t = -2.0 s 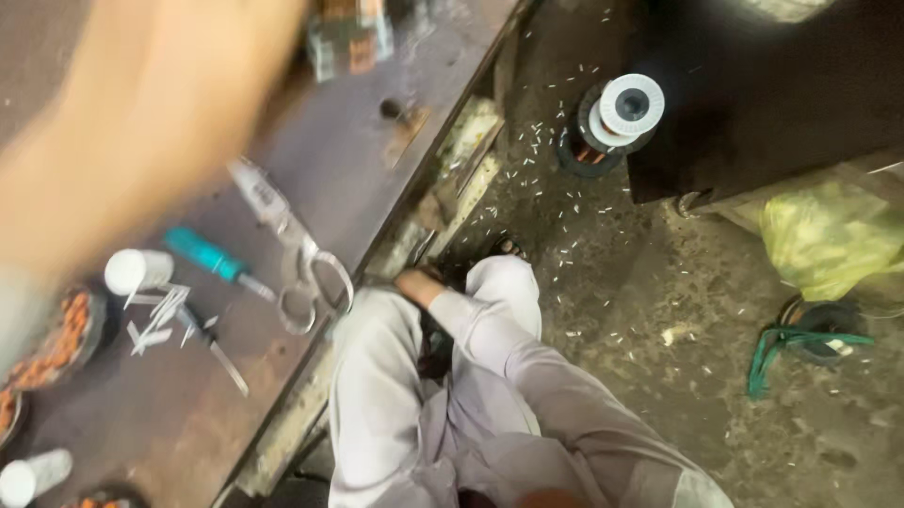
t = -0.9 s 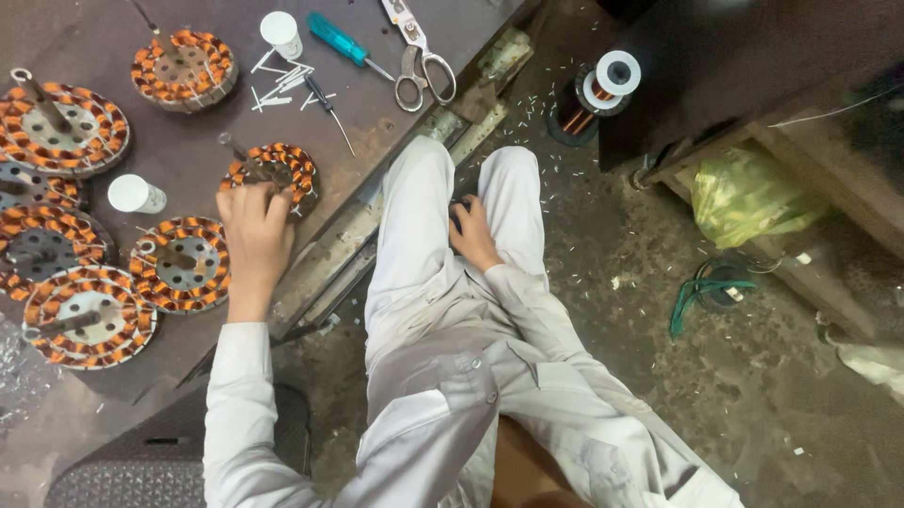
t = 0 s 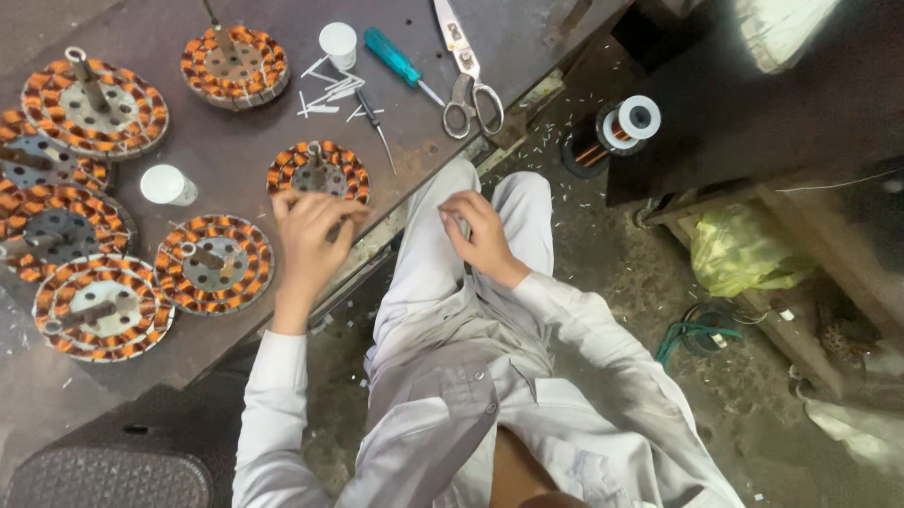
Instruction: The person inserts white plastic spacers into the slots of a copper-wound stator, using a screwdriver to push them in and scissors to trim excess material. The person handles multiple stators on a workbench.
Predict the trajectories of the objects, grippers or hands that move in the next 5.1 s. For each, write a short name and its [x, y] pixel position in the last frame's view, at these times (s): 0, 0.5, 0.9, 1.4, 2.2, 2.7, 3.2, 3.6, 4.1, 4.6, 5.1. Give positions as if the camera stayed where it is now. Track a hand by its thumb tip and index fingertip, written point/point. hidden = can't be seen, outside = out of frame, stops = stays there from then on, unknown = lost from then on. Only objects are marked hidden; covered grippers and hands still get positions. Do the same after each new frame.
small copper-wound stator: [318, 182] [318, 182] [312, 190] [289, 197] stops
thin white plastic spacer: hidden hidden hidden hidden hidden hidden hidden [446, 216] [420, 239] [430, 231] [429, 226]
left hand: [350, 215]/[360, 207] [390, 299]/[384, 295] [359, 247]/[325, 212] [381, 259]/[382, 249] [311, 246]/[284, 232] [352, 253]/[331, 238] [362, 237]/[349, 229] [391, 257]/[385, 249] [393, 254]/[381, 246] [400, 253]/[389, 244] [403, 250]/[393, 238]
right hand: [444, 216]/[440, 207] [341, 248]/[331, 239] [402, 249]/[394, 251] [411, 269]/[400, 270] [437, 99]/[431, 93] [361, 115]/[354, 105] [387, 84]/[386, 88] [442, 216]/[439, 202] [421, 243]/[419, 230] [431, 235]/[430, 223] [430, 227]/[426, 219]

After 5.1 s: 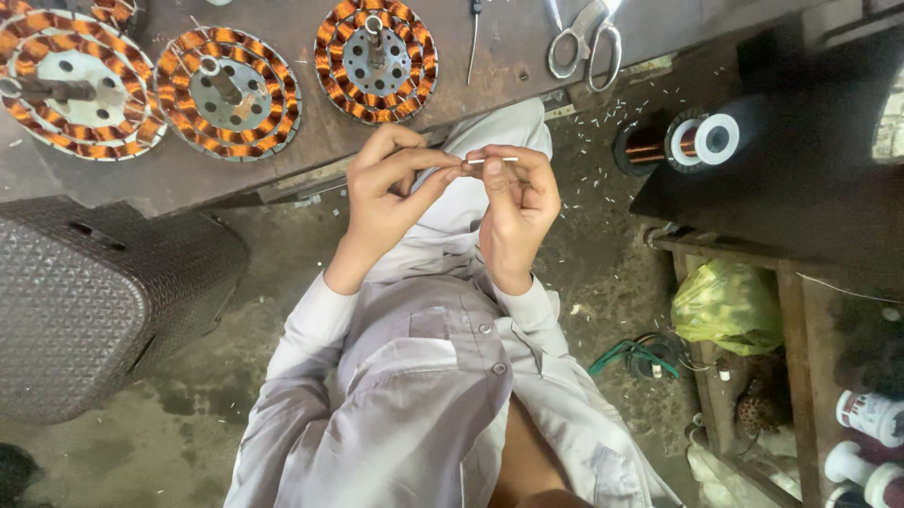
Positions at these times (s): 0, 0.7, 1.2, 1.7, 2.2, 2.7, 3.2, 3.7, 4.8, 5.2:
thin white plastic spacer: [492, 161] [492, 156] [493, 159] [476, 157] [466, 154] [459, 154] [452, 153] [446, 153] [429, 152] [429, 141]
left hand: [451, 173]/[448, 156] [453, 170]/[450, 153] [456, 170]/[454, 153] [451, 167]/[452, 129] [431, 161]/[437, 141] [431, 168]/[440, 146] [440, 166]/[443, 119] [426, 161]/[435, 133] [406, 155]/[413, 142] [401, 147]/[409, 130]
right hand: [493, 163]/[492, 152] [495, 160]/[494, 148] [494, 162]/[495, 151] [473, 160]/[484, 152] [462, 155]/[479, 153] [455, 153]/[471, 157] [448, 150]/[457, 155] [438, 153]/[448, 155] [431, 154]/[433, 142] [427, 148]/[432, 141]

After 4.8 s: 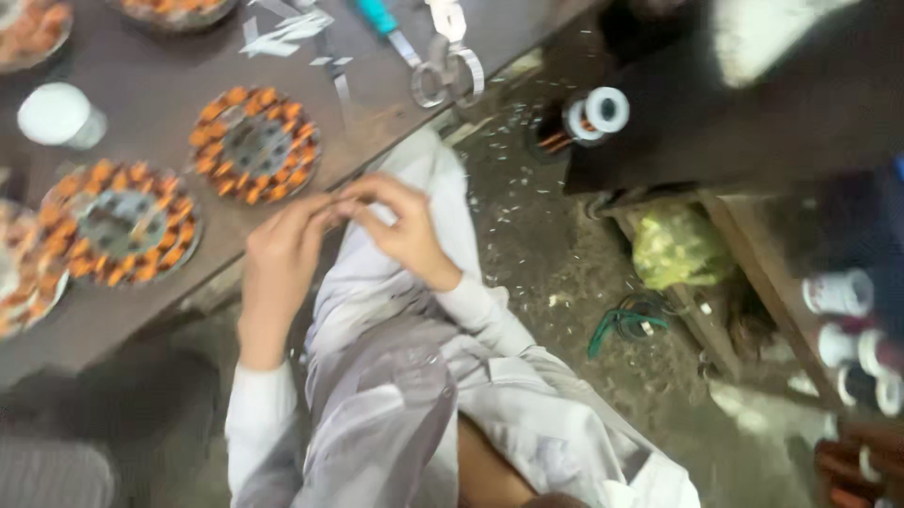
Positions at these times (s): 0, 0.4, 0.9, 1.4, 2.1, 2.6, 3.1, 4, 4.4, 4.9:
thin white plastic spacer: [343, 206] [340, 196] [340, 206] [343, 206] [359, 190] [367, 171] [330, 166] [327, 119] [348, 160] [336, 192]
left hand: [322, 216]/[325, 202] [317, 210]/[319, 193] [313, 221]/[319, 207] [307, 217]/[307, 207] [330, 214]/[328, 205] [333, 203]/[325, 191] [317, 181]/[311, 164] [306, 138]/[304, 122] [316, 189]/[308, 175] [317, 208]/[308, 198]
right hand: [346, 207]/[344, 196] [341, 203]/[342, 196] [351, 206]/[355, 201] [339, 214]/[349, 209] [353, 207]/[350, 194] [351, 186]/[357, 177] [322, 184]/[335, 161] [320, 135]/[320, 119] [338, 173]/[340, 160] [336, 204]/[331, 193]

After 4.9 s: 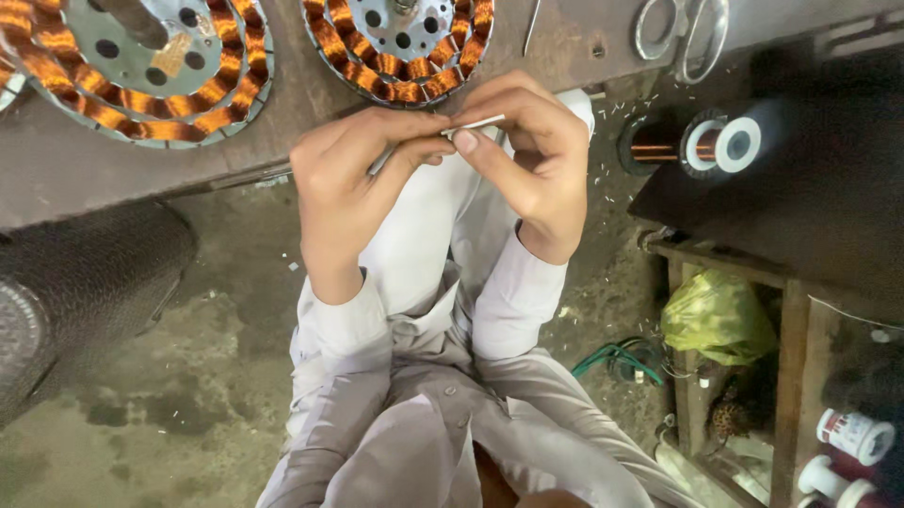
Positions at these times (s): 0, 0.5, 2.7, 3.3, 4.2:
thin white plastic spacer: [475, 126] [456, 153] hidden hidden hidden
thin white plastic spacer: hidden hidden outside [482, 66] [493, 70]
left hand: [437, 137]/[433, 118] [421, 143]/[414, 128] [462, 102]/[457, 83] [467, 120]/[452, 99] [482, 123]/[463, 104]
right hand: [463, 143]/[464, 124] [526, 169]/[528, 162] [588, 1]/outside [520, 62]/[505, 12] [529, 65]/[477, 22]

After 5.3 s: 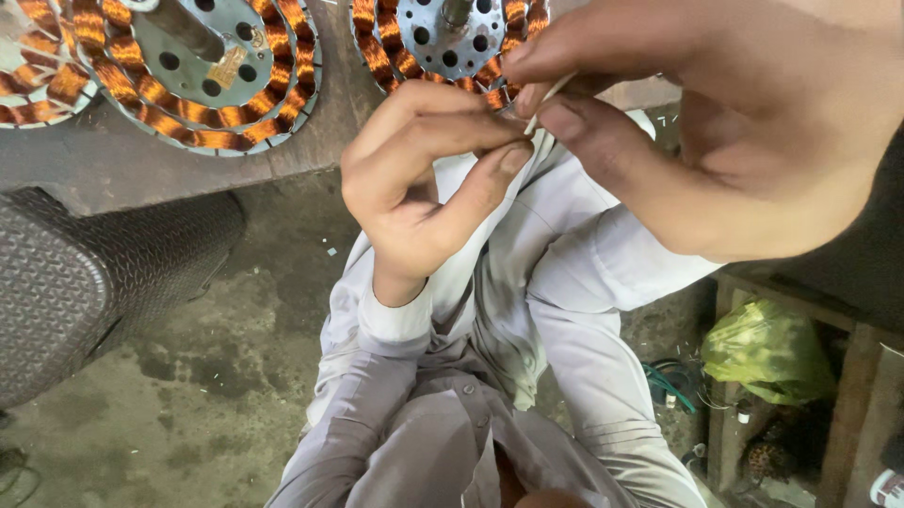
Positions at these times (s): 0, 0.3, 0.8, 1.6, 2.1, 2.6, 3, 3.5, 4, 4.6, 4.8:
thin white plastic spacer: [548, 100] [537, 99] [534, 102] [529, 109] [491, 124] [496, 117] [504, 98] [454, 20] [507, 39] outside outside
left hand: [517, 148]/[499, 127] [521, 145]/[504, 125] [515, 147]/[502, 127] [516, 144]/[499, 123] [481, 135]/[445, 103] [478, 126]/[458, 100] [456, 117]/[433, 87] [446, 78]/[436, 49] [460, 74]/[454, 64] [473, 57]/[461, 32] [469, 27]/[456, 7]
right hand: [600, 109]/[553, 56] [577, 103]/[543, 45] [582, 89]/[546, 50] [581, 90]/[546, 60] [567, 126]/[544, 98] [553, 114]/[527, 96] [536, 116]/[515, 95] [537, 31]/[472, 6] [573, 43]/[536, 29] [605, 9]/outside [578, 28]/outside

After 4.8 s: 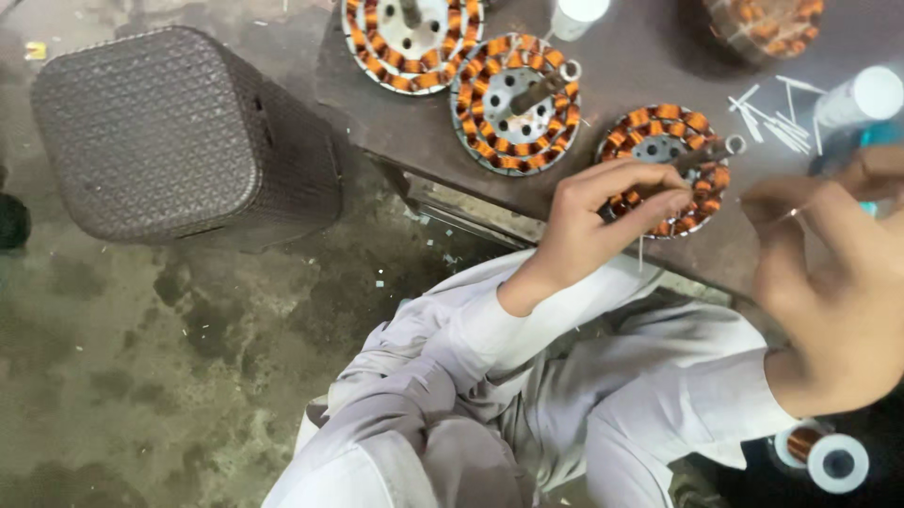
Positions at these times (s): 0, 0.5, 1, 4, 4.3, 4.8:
thin white plastic spacer: [791, 214] [776, 227] [715, 224] [688, 267] stops
thin white plastic spacer: hidden hidden hidden hidden [787, 192] [719, 214]
left hand: [677, 202]/[674, 187] [674, 205]/[675, 192] [666, 222]/[680, 197] [692, 253]/[701, 238] [673, 232]/[675, 216] [679, 243]/[681, 225]
right hand: [757, 240]/[760, 214] [722, 216]/[729, 200] [719, 240]/[723, 201] [830, 194]/[819, 215] [792, 208]/[798, 198] [728, 231]/[729, 221]

